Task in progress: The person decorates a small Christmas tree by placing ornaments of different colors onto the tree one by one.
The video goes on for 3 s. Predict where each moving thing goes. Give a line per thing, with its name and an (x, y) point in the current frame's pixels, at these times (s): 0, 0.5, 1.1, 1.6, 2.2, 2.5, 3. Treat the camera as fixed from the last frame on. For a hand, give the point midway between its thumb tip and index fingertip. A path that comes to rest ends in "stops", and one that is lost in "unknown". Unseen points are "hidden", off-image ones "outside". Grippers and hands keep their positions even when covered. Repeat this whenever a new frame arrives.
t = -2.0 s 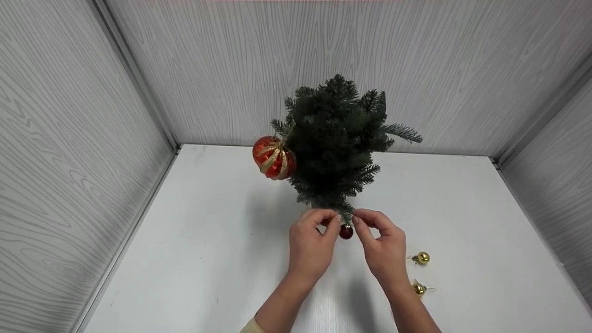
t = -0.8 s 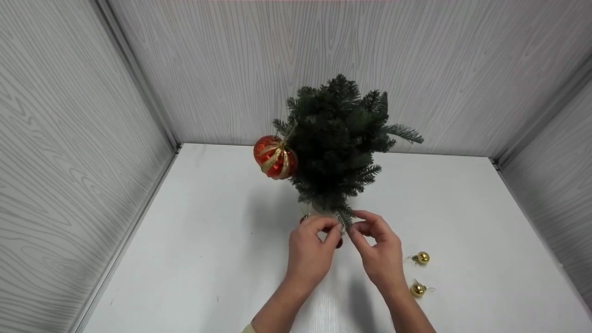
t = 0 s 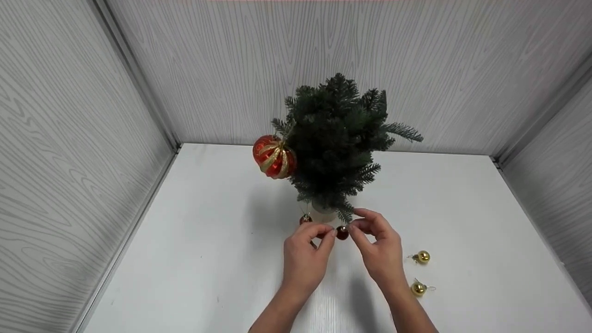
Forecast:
left hand: (332, 227) (323, 236) (313, 240) (331, 198) (367, 150) (367, 151) (357, 151)
right hand: (346, 214) (355, 213) (379, 227) (408, 244) (425, 259) (420, 268) (410, 276)

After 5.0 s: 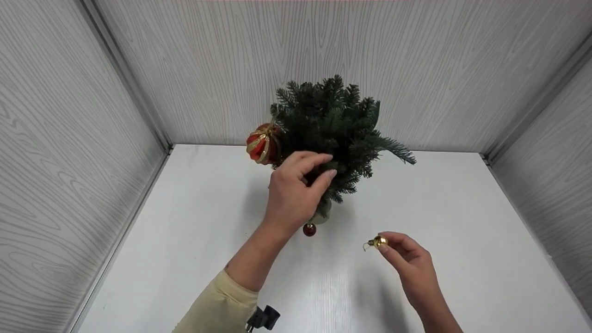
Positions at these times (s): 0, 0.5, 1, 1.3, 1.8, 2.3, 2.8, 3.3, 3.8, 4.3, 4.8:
small gold ball ornament: (380, 242) (368, 233) (368, 233) (368, 234) (371, 237) (371, 239) (372, 240) (369, 242) (354, 244) (340, 234) (333, 226)
left hand: (329, 160) (321, 186) (332, 228) (337, 234) (346, 234) (351, 238) (346, 238) (339, 233) (338, 221) (336, 211) (335, 205)
right hand: (373, 236) (362, 228) (362, 227) (362, 227) (364, 230) (365, 231) (366, 233) (363, 232) (349, 237) (342, 218) (335, 209)

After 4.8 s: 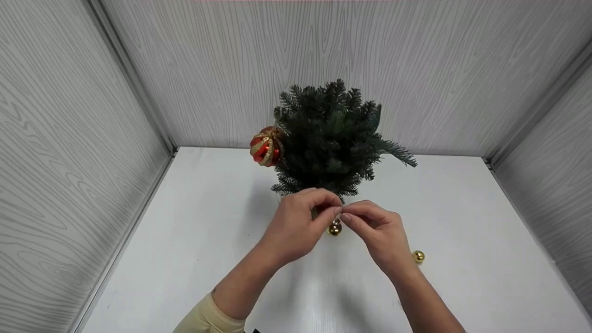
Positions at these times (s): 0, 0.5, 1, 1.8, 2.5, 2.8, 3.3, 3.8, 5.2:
small gold ball ornament: (335, 228) (333, 222) (339, 209) (332, 185) stops
left hand: (337, 206) (334, 202) (328, 192) (330, 161) (327, 153) (326, 156) (328, 159) stops
right hand: (337, 211) (336, 207) (338, 196) (340, 170) (339, 161) (339, 163) (336, 166) (337, 168) (401, 229)

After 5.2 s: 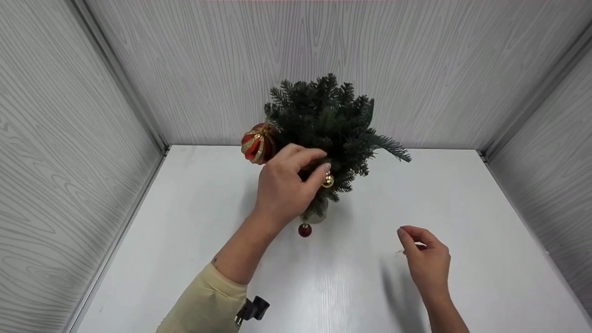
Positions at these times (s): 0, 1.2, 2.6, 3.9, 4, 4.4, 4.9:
small gold ball ornament: hidden (415, 235) (409, 219) (387, 215) (386, 216) (384, 220) (383, 226)
left hand: (324, 156) (318, 159) (323, 161) (326, 208) (327, 209) (352, 223) (362, 231)
right hand: (397, 225) (410, 231) (403, 217) (381, 212) (381, 212) (380, 217) (378, 223)

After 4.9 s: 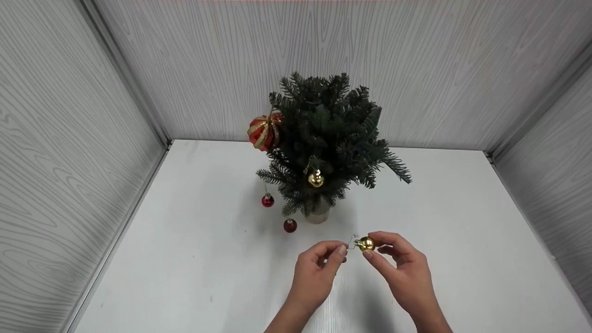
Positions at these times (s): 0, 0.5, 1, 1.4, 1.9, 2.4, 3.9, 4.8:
small gold ball ornament: (366, 244) (363, 248) (363, 252) (360, 254) (355, 255) (340, 254) (341, 217) (343, 198)
left hand: (344, 243) (343, 241) (340, 236) (337, 232) (341, 235) (341, 235) (336, 202) (334, 180)
right hand: (362, 239) (358, 243) (358, 245) (355, 247) (350, 248) (348, 242) (346, 204) (347, 179)

